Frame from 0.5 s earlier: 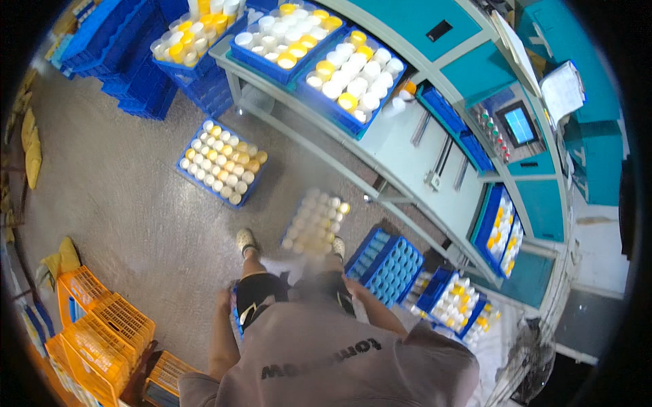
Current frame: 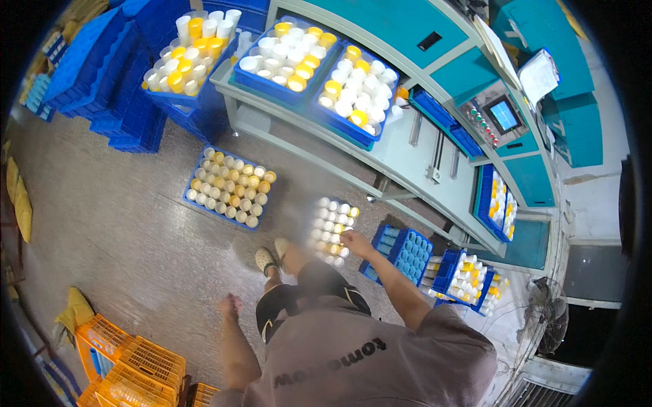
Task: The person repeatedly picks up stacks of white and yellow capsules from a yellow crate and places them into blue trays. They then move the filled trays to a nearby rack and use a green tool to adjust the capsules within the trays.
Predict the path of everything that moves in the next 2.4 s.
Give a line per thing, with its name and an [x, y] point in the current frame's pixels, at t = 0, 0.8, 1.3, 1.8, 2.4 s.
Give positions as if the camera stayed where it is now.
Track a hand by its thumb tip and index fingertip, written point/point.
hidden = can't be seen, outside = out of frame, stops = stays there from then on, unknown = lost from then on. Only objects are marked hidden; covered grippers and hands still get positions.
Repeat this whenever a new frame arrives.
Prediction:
bunch of translucent white cups: [256, 67] [253, 70] [215, 37] [177, 42] [204, 25]
bunch of translucent white cups: [280, 80] [285, 82] [283, 74] [217, 24] hidden
left hand: [230, 291]/[235, 292] [257, 75]/[254, 74] [210, 44]/[204, 44] [171, 41]/[165, 42] [216, 64]/[214, 63]
right hand: [341, 240]/[342, 237] [280, 96]/[285, 88] [288, 84]/[292, 79] [223, 26]/[225, 28] [274, 78]/[277, 80]

